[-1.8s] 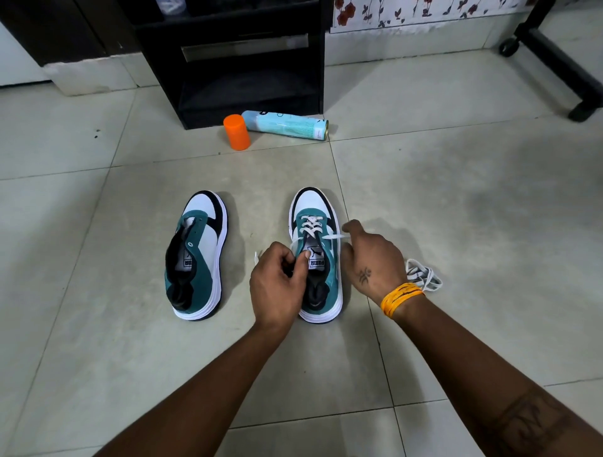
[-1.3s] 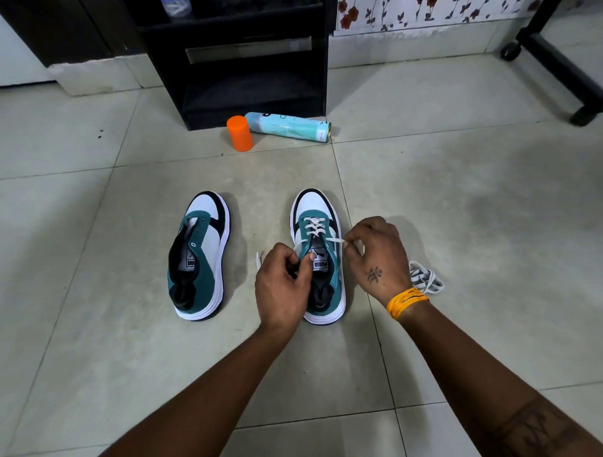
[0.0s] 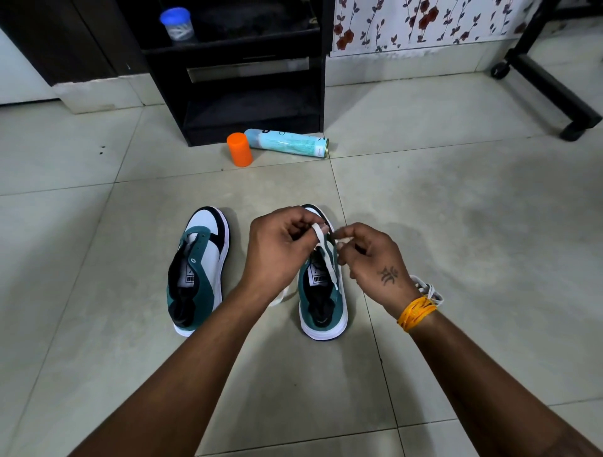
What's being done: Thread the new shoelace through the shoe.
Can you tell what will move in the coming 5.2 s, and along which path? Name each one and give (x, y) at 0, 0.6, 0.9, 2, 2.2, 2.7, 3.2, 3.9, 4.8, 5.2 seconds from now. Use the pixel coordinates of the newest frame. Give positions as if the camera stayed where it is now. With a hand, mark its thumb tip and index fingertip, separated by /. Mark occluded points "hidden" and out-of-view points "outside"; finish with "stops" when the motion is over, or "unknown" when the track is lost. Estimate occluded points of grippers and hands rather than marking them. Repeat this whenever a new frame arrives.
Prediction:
white shoelace: (323, 245) (311, 232) (325, 237) (315, 248) (313, 250) (310, 245) (312, 252) stops
left hand: (321, 230)/(324, 228) (321, 228)/(322, 228) (320, 229)/(320, 228) (309, 262)/(305, 262) (299, 261)/(302, 261) (293, 263)/(301, 260) (280, 284)/(273, 285) (282, 276)/(278, 269) (296, 270)/(291, 269) (305, 256)/(301, 258)
right hand: (336, 240)/(330, 239) (323, 233)/(321, 236) (338, 239)/(336, 235) (328, 256)/(325, 255) (321, 260)/(319, 259) (314, 260)/(314, 261) (323, 274)/(332, 267) (326, 272)/(331, 264) stops

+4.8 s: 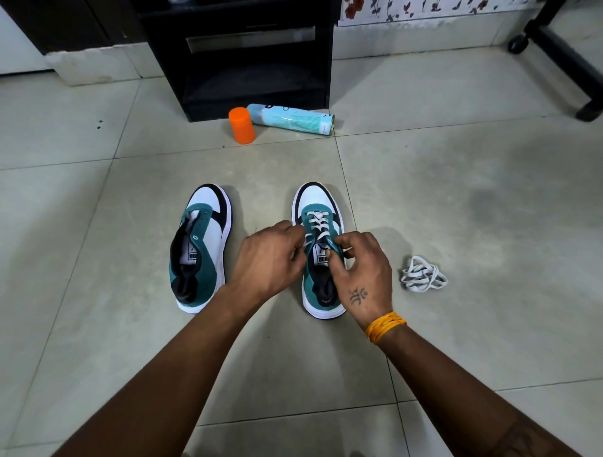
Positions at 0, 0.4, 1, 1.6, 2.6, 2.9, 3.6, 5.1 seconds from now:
white shoelace: (318, 229) (319, 229) (313, 232) (306, 222) (302, 223) (308, 225) (311, 230) (319, 228)
left hand: (300, 248)/(295, 248) (309, 235)/(304, 236) (296, 233)/(291, 245) (289, 193)/(291, 217) (291, 198)/(298, 198) (289, 210)/(303, 198) (305, 222)/(306, 223) (311, 243)/(315, 249)
right hand: (331, 251)/(337, 244) (333, 251)/(338, 244) (335, 251)/(338, 244) (321, 229)/(326, 222) (317, 214)/(314, 224) (318, 217)/(313, 208) (333, 242)/(338, 230) (335, 238)/(328, 237)

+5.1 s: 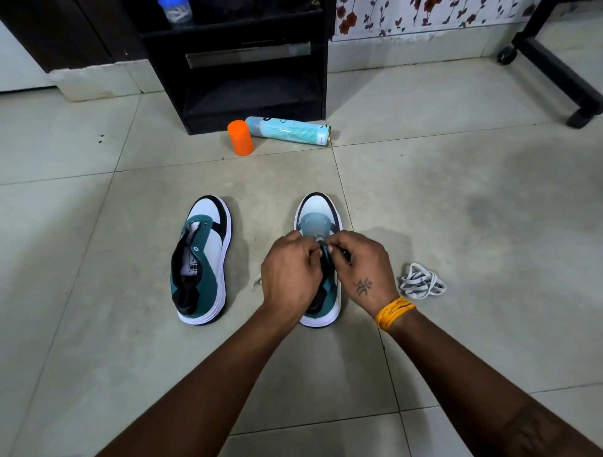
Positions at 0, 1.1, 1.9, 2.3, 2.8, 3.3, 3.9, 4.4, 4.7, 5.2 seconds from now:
white shoelace: (318, 237) (317, 243) (318, 242) (316, 241) (315, 241) (315, 236) (315, 232) (306, 223) (311, 223) (317, 224)
left hand: (311, 252)/(314, 258) (308, 263)/(297, 255) (307, 255)/(295, 266) (291, 252)/(294, 252) (296, 234)/(300, 235) (295, 226)/(298, 224) (277, 204)/(290, 226) (312, 196)/(305, 221) (292, 222)/(309, 211) (311, 235)/(312, 225)
right hand: (334, 247)/(326, 246) (343, 251)/(342, 240) (351, 252)/(347, 246) (341, 247)/(341, 250) (340, 241)/(335, 242) (340, 224)/(328, 216) (344, 199)/(350, 200) (299, 225)/(308, 235) (312, 216)/(309, 228) (322, 212)/(321, 215)

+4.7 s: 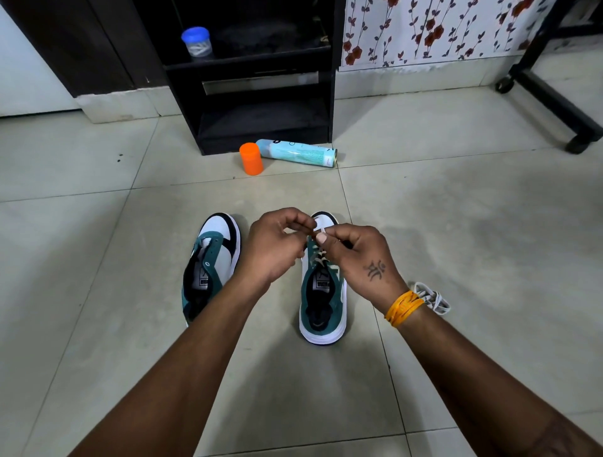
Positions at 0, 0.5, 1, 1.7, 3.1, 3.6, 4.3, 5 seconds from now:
white shoelace: (318, 241) (324, 242) (325, 249) (319, 249) (321, 259) (321, 261) (322, 262) (323, 246)
left hand: (300, 240)/(317, 229) (318, 252)/(319, 243) (319, 249)/(322, 239) (314, 249)/(314, 256) (305, 261)/(308, 262) (296, 266)/(297, 265) (302, 264)/(302, 270) (300, 215)/(307, 215)
right hand: (320, 234)/(317, 246) (329, 231)/(328, 234) (324, 239)/(337, 236) (318, 258)/(318, 255) (341, 268)/(340, 272) (353, 274)/(353, 275) (341, 267)/(342, 274) (346, 207)/(339, 214)

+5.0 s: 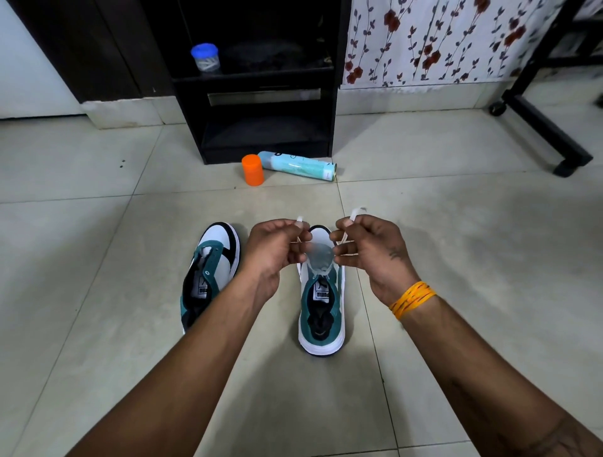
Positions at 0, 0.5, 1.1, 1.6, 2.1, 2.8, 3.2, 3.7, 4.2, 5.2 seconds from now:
white shoelace: (322, 259) (324, 248) (325, 234) (322, 255) (319, 273) (319, 273) (319, 274) (320, 273) (315, 269) (316, 266)
left hand: (301, 229)/(308, 229) (313, 207)/(321, 209) (324, 192)/(327, 192) (310, 200)/(313, 203) (277, 276)/(281, 279) (297, 281)/(297, 281) (283, 262)/(295, 261) (295, 262)/(289, 273) (313, 268)/(313, 269) (317, 269)/(317, 263)
right hand: (345, 222)/(338, 229) (341, 203)/(333, 206) (343, 193)/(341, 192) (348, 199)/(344, 201) (349, 253)/(346, 247) (340, 282)/(342, 289) (348, 270)/(347, 263) (349, 264)/(342, 264) (324, 278)/(317, 279) (328, 261)/(324, 266)

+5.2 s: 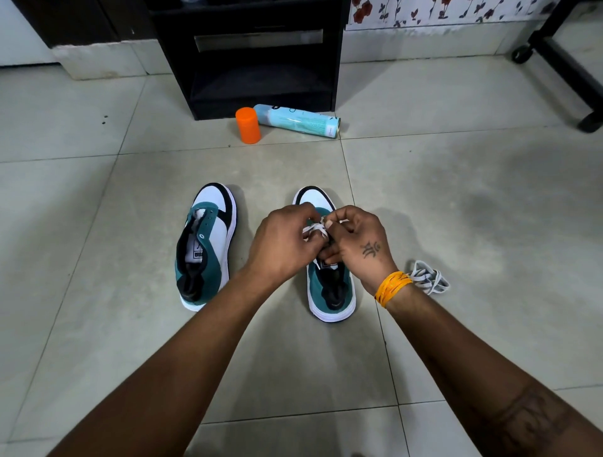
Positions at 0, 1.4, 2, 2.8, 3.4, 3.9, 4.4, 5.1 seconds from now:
white shoelace: (318, 229) (317, 236) (322, 242) stops
bundled white shoelace: (428, 278) (428, 278) (428, 278) (449, 284) (450, 277) (371, 167) (169, 155) (193, 203)
left hand: (320, 231)/(319, 225) (307, 227)/(316, 235) (292, 244)/(306, 240) (404, 278)/(403, 263) (406, 278)/(415, 278) (317, 203)/(328, 200) (221, 184)/(223, 184) (227, 227)/(232, 211)
right hand: (331, 223)/(327, 228) (344, 238)/(336, 232) (354, 250)/(346, 247) (433, 287)/(435, 268) (420, 281)/(417, 273) (339, 199)/(335, 193) (227, 184)/(228, 183) (242, 220)/(239, 216)

